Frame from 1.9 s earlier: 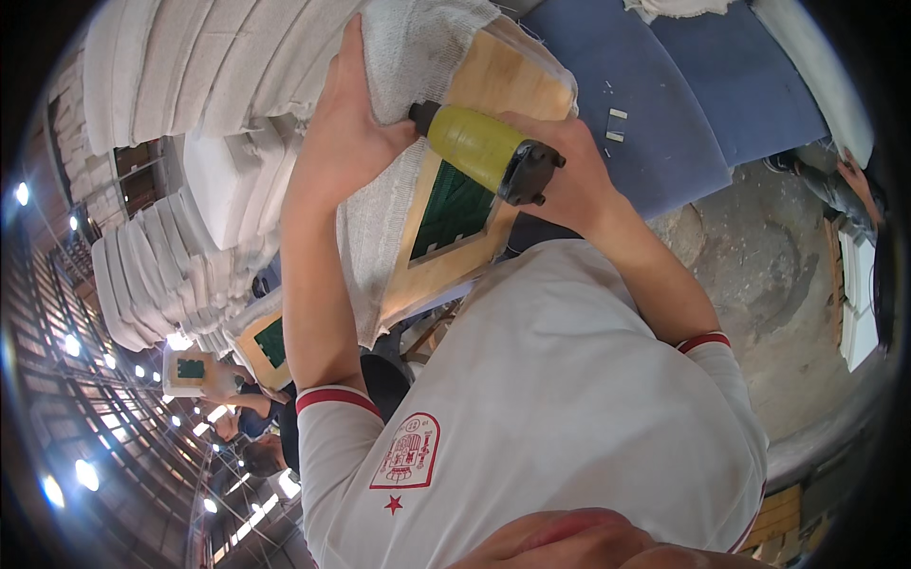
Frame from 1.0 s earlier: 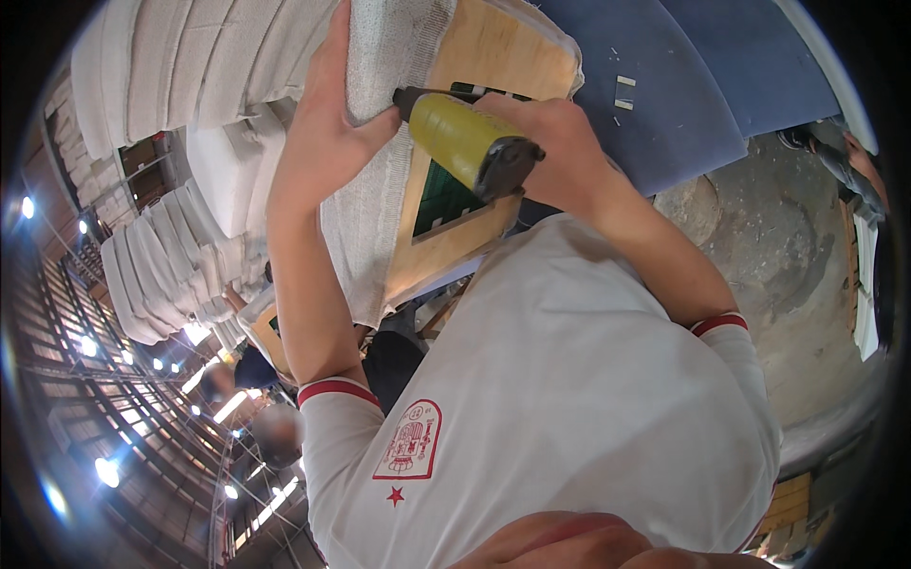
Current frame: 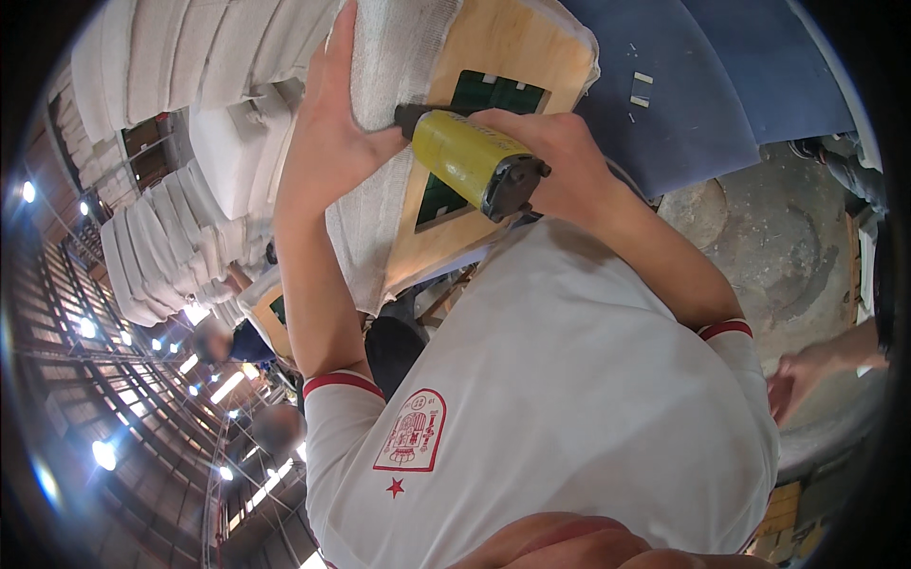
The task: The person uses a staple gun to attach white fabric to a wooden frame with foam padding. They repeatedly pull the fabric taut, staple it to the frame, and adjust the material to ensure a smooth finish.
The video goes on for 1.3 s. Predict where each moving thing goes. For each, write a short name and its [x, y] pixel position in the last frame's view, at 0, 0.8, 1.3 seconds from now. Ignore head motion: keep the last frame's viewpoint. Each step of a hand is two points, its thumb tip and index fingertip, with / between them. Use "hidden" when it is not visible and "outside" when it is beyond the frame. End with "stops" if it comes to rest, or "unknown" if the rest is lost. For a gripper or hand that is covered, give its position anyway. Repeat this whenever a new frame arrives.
white fabric-covered cushion with wooden frame: [441, 149] [434, 160] [431, 170]
yellow pneumatic staple gun: [470, 159] [491, 168] [521, 152]
left hand: [404, 123]/[356, 3] [393, 144]/[359, 24] [413, 160]/[361, 31]
right hand: [484, 180]/[466, 123] [500, 196]/[478, 134] [523, 197]/[514, 142]

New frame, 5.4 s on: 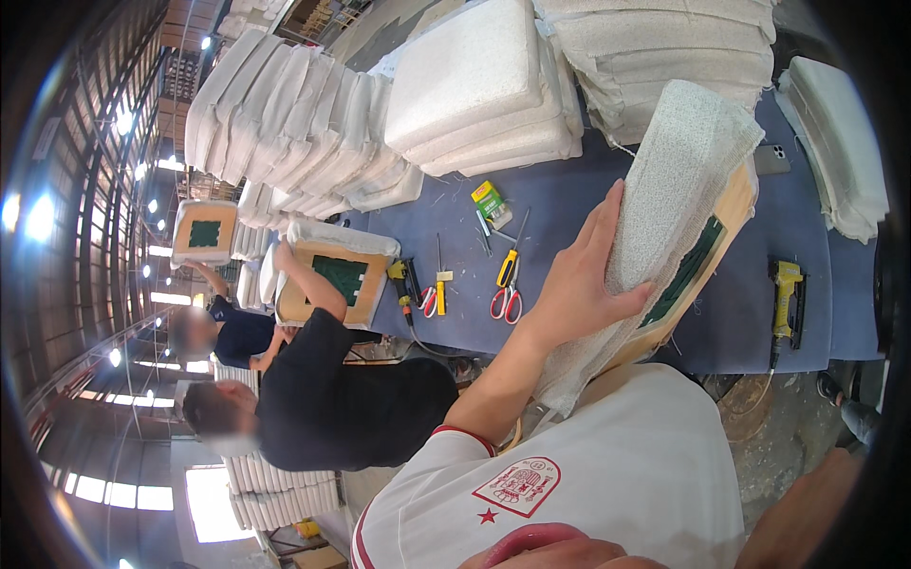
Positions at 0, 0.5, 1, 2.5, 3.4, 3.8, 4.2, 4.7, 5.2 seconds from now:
white fabric-covered cushion with wooden frame: [662, 242] [661, 239] [662, 248] [671, 264] [669, 250] [659, 257] [668, 268] [645, 251] [698, 244]
left hand: [645, 292]/[611, 179] [641, 293]/[609, 179] [624, 307]/[594, 193] [588, 297]/[574, 276] [676, 210]/[666, 183] [606, 275]/[580, 262] [602, 285]/[584, 269] [548, 214]/[537, 195] [732, 156]/[708, 157]

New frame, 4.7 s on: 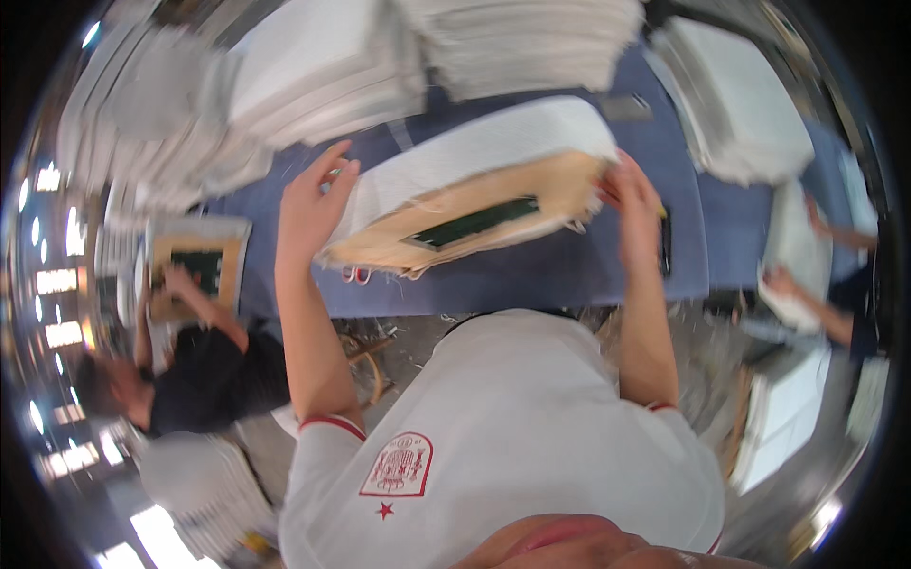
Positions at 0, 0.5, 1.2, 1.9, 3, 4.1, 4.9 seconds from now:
white fabric-covered cushion with wooden frame: [470, 192] [519, 177] [477, 202] [304, 260] [389, 216] [509, 244] [554, 198]
yellow pneumatic staple gun: [663, 235] [663, 235] [663, 235] [663, 235] [693, 240] hidden [698, 243]
small metal gauge with pale ends: hidden hidden hidden hidden [645, 227] [622, 214] [633, 206]
left hand: [365, 167]/[358, 151] [559, 93]/[537, 97] [603, 193]/[579, 136] [218, 306]/[192, 292] [257, 255]/[217, 201] [607, 239]/[597, 184] [588, 176]/[585, 117]
right hand: [623, 167]/[611, 165] [592, 177]/[550, 188] [573, 229]/[571, 230] [525, 284]/[519, 262] [671, 249]/[693, 234] [618, 198]/[633, 216] [636, 198]/[627, 202]

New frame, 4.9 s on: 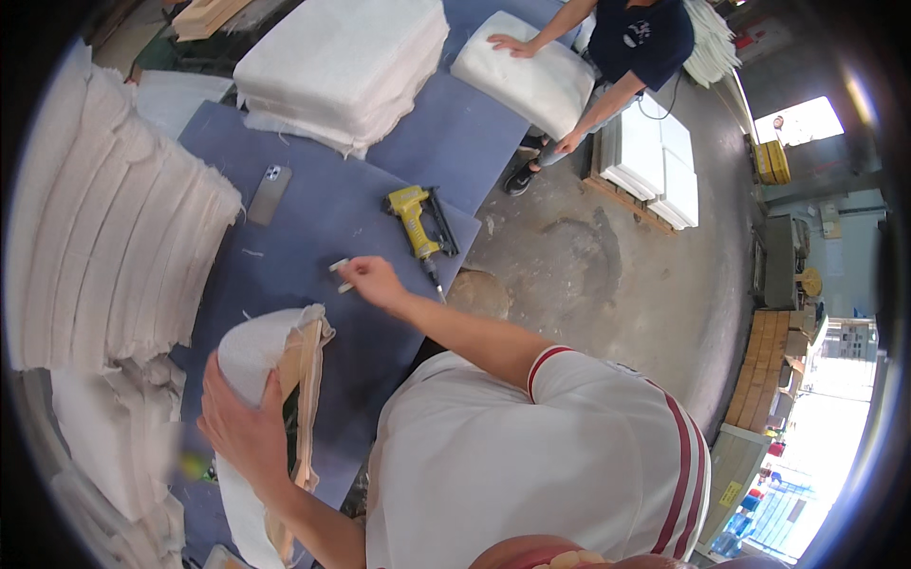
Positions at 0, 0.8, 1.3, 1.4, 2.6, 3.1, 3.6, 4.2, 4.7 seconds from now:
white fabric-covered cushion with wooden frame: [270, 427] [222, 434] [226, 431] [224, 433] [234, 422] [242, 470] [245, 465] [242, 398] [250, 376]
yellow pneumatic staple gun: [419, 222] [420, 213] [280, 313] [238, 357] [368, 297] [342, 387] [342, 387] [365, 311] [393, 301]
small metal gauge with pale ends: [343, 276] [336, 295] stops
left hand: [266, 372]/[213, 344] [200, 336]/[174, 299] [198, 336]/[173, 297] [195, 344]/[177, 301] [219, 366]/[164, 296] [220, 506]/[206, 479] [292, 511]/[235, 493] [232, 496]/[198, 490] [255, 499]/[222, 507]
right hand: [337, 269]/[337, 277] [422, 244]/[420, 206] [283, 336]/[282, 315] [248, 366]/[241, 346] [373, 318]/[359, 290] [283, 517]/[303, 517] [314, 502]/[310, 504] [389, 307]/[378, 286] [405, 298]/[397, 274]

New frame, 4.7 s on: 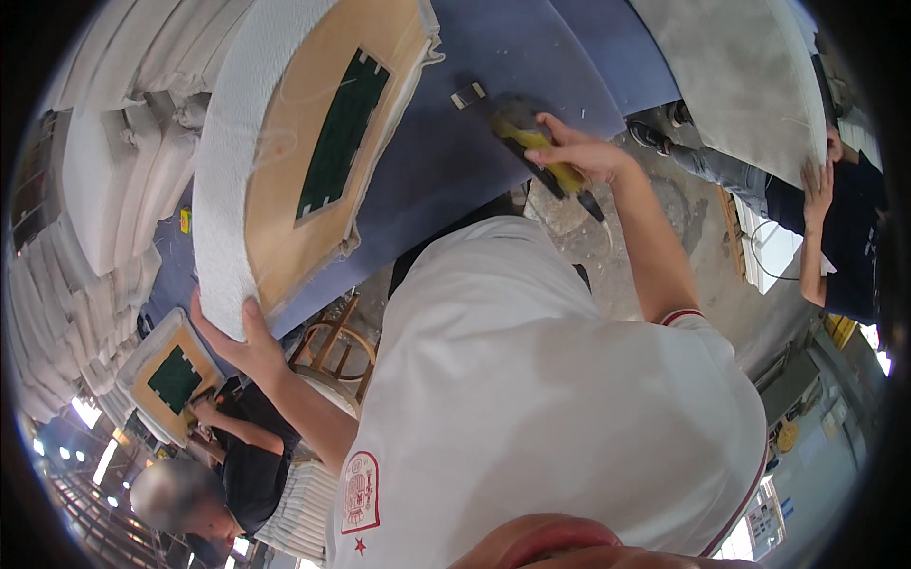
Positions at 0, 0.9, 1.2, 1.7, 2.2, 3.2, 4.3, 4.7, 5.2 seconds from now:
white fabric-covered cushion with wooden frame: [310, 142] [318, 205] [300, 247] [295, 234] [271, 229] [276, 168] [278, 212] [282, 197] [329, 210]
yellow pneumatic staple gun: [538, 148] [491, 134] [491, 134] [491, 134] [491, 134] [370, 178] [339, 203] [323, 146] [524, 209]
small metal gauge with pale ends: [468, 95] [436, 212] [424, 257] [282, 329] [342, 257] hidden hidden [462, 143] [462, 143]
left hand: [245, 292]/[200, 288] [342, 301]/[265, 291] [345, 300]/[265, 301] [341, 295]/[263, 291] [269, 276]/[204, 278] [225, 258]/[183, 252] [226, 293]/[186, 246] [212, 74]/[203, 74] [413, 173]/[308, 121]
right hand: [532, 150]/[533, 121] [483, 122]/[478, 107] [421, 248]/[416, 238] [280, 318]/[288, 302] [346, 238]/[337, 219] [391, 168]/[408, 163] [359, 195]/[349, 149] [333, 168]/[322, 122] [487, 205]/[474, 180]

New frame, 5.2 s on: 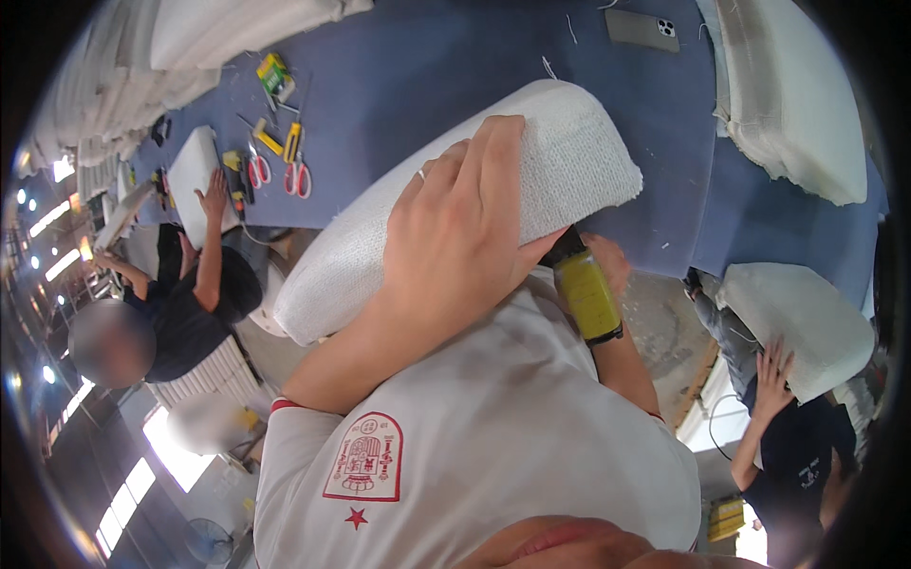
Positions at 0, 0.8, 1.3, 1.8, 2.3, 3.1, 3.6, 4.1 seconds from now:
white fabric-covered cushion with wooden frame: [463, 199] [396, 126] [389, 119] [381, 113] [380, 111] [370, 113] [369, 125] [362, 122]
yellow pneumatic staple gun: [585, 290] [507, 110] [514, 121] [450, 131] [429, 110] [354, 160] [359, 158] [307, 199]
left hand: [547, 221]/[510, 114] [407, 3]/outside [392, 23]/outside outside [365, 16]/outside [341, 40]/outside [333, 53]/outside [334, 76]/outside
right hand: [552, 256]/[558, 230] [437, 93]/[463, 37] [442, 74]/[470, 21] [410, 103]/[427, 41] [405, 85]/[417, 43] [363, 110]/[376, 52] [367, 108]/[384, 70] [340, 129]/[355, 78]

